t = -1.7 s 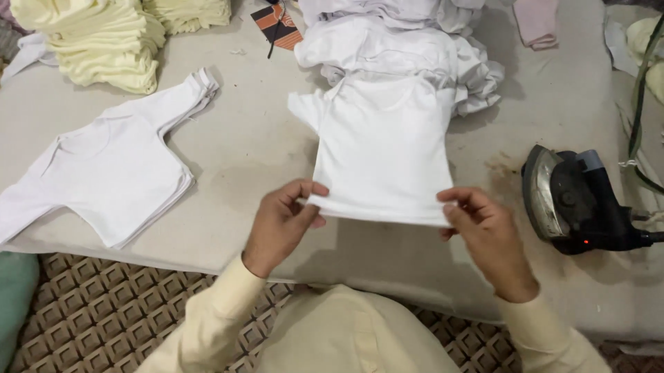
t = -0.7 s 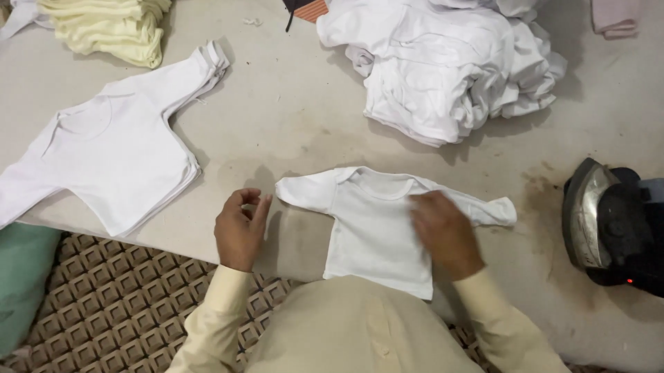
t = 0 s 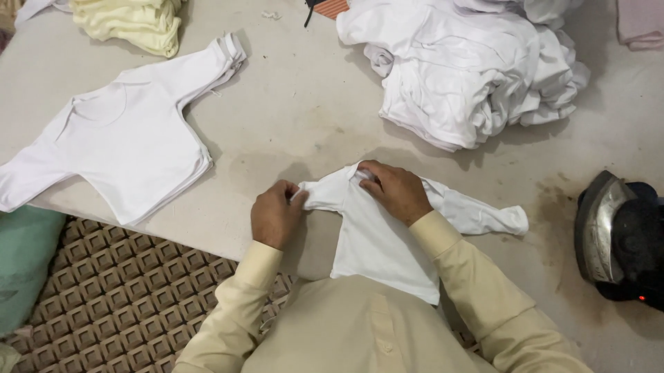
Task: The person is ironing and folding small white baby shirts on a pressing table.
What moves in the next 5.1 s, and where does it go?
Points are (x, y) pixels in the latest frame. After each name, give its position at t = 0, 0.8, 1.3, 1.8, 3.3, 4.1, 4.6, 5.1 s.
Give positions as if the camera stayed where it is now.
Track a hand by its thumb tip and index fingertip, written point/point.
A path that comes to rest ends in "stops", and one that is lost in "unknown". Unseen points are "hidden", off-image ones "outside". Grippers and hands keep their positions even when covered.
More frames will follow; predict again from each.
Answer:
left hand: (307, 193)/(296, 195) (281, 183)/(257, 168) (290, 183)/(285, 192) (282, 187)/(269, 184) (397, 203)/(405, 192) (418, 180)/(411, 172) (435, 198)/(443, 178) (453, 222)/(443, 178)
right hand: (364, 182)/(359, 165) (377, 177)/(377, 183) (364, 191)/(351, 180) (374, 182)/(365, 174) (505, 230)/(541, 203) (522, 215)/(526, 194) (517, 216)/(519, 198) (479, 213)/(512, 190)

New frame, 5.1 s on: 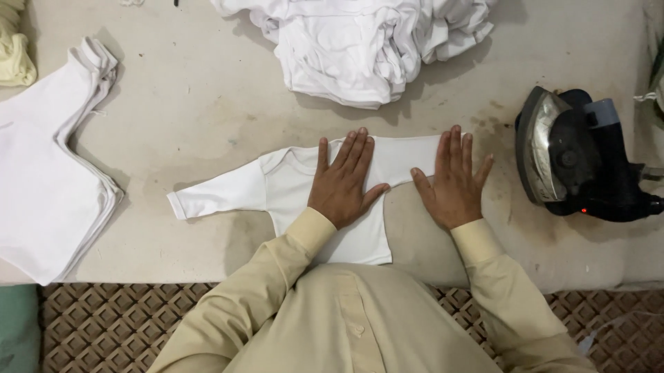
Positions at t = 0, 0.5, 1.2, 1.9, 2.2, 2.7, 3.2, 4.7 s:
black and silver steam iron: (576, 157) (573, 156) (451, 169) (363, 149) (324, 164) (248, 192) (232, 217) (392, 182)
left hand: (390, 185)/(372, 140) (388, 185)/(370, 139) (371, 172)/(370, 142) (171, 208)/(155, 206) (179, 212)/(168, 195) (155, 222)/(143, 208) (141, 225)/(120, 220) (333, 248)/(304, 203)
right hand: (415, 169)/(445, 134) (575, 125)/(596, 120) (443, 200)/(441, 172) (330, 142)/(343, 122) (287, 178)/(296, 158) (196, 221)/(204, 196) (168, 233)/(185, 207) (365, 147)/(399, 138)

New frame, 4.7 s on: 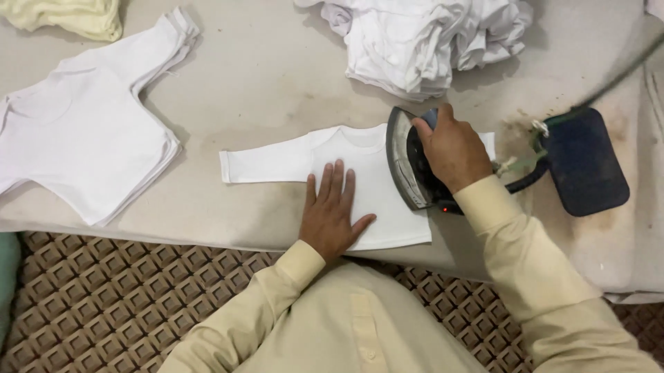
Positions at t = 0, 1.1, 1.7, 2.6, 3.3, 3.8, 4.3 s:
white long-sleeved baby shirt: (368, 186) (368, 186) (368, 186) (63, 139) (77, 145) stops
black and silver steam iron: (427, 164) (487, 161) (575, 171) hidden (575, 168) stops
left hand: (376, 213)/(351, 171) (376, 212)/(351, 171) (317, 181)/(298, 159) outside (202, 165)/(172, 134) (305, 196)/(303, 177) (363, 176)/(364, 165)
right hand: (417, 121)/(443, 119) (493, 121)/(495, 130) (592, 132)/(584, 147) outside (326, 144)/(321, 131) (449, 67)/(450, 62) (415, 144)/(399, 135)

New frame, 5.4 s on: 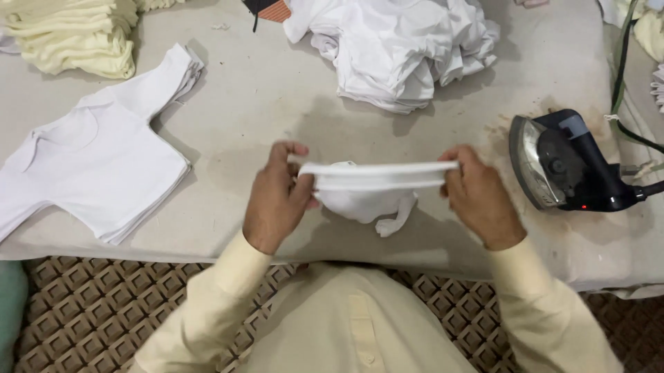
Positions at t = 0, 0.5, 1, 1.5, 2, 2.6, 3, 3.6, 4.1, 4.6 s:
white long-sleeved baby shirt: (371, 192) (385, 236) (372, 150) (365, 191) (362, 196) (363, 190) (361, 192) (362, 188) (362, 191) (367, 198)
left hand: (306, 173)/(305, 152) (303, 181)/(318, 184) (313, 201)/(320, 187) (296, 115)/(290, 101) (252, 156)/(243, 162) (255, 159)/(241, 153) (249, 169)/(229, 157) (347, 163)/(327, 132) (350, 242)/(350, 216) (388, 151)/(394, 143)
right hand: (461, 160)/(448, 155) (473, 191)/(470, 209) (433, 201)/(424, 189) (431, 125)/(430, 104) (366, 166)/(362, 154) (362, 130)/(364, 124) (343, 152)/(329, 142) (314, 246)/(322, 237) (396, 237)/(393, 226) (469, 162)/(473, 149)

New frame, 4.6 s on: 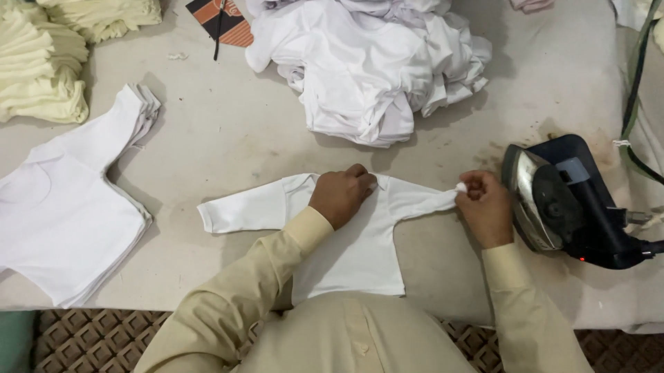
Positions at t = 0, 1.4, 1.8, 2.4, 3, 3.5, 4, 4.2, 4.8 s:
white long-sleeved baby shirt: (348, 236) (341, 229) (341, 229) (341, 229) (341, 229) (339, 232) (334, 244) stops
black and silver steam iron: (560, 205) (560, 205) (560, 205) (555, 199) (432, 196) (387, 184) (360, 190) (339, 199) (308, 199)
left hand: (365, 191)/(373, 180) (398, 210)/(383, 170) (403, 215)/(385, 172) (399, 214)/(383, 169) (389, 234)/(380, 213) (398, 289)/(391, 289) (190, 224)/(182, 220) (208, 219)/(207, 216) (198, 227)/(194, 209)
right hand: (457, 196)/(462, 180) (427, 190)/(428, 173) (413, 202)/(443, 169) (543, 178)/(573, 160) (429, 199)/(432, 175) (360, 159)/(382, 159) (341, 184)/(352, 160) (311, 194)/(318, 177) (284, 210)/(285, 190)

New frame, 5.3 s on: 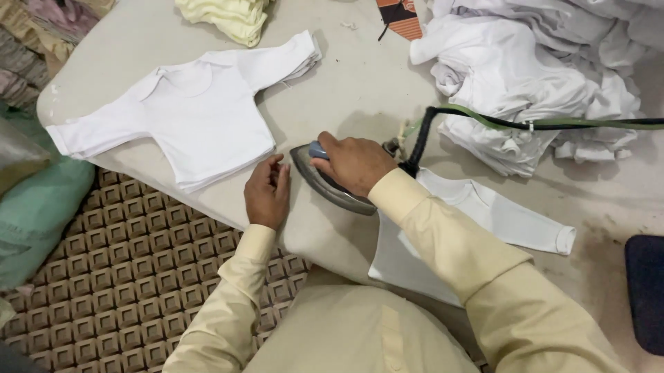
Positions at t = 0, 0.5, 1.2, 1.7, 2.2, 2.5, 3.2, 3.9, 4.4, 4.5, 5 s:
white long-sleeved baby shirt: (431, 236) (431, 236) (431, 236) (431, 236) (431, 236) (431, 236) (197, 116) (201, 112) stops
black and silver steam iron: (340, 178) (422, 216) (538, 271) (568, 265) (657, 318) outside stops
left hand: (286, 166)/(283, 158) (304, 171)/(291, 161) (305, 171)/(293, 159) (309, 171)/(295, 159) (308, 173)/(294, 158) (325, 160)/(303, 156) outside (245, 148)/(230, 125) (340, 70)/(314, 39) (347, 79)/(323, 51) (386, 203)/(387, 184)
right hand: (316, 163)/(328, 151) (408, 187)/(434, 184) (550, 247)/(577, 256) (588, 231)/(602, 238) outside (619, 239)/(663, 224) (363, 52)/(358, 42) (371, 215)/(375, 189) (404, 206)/(405, 195) (427, 178)/(426, 169) (508, 134)/(516, 136)

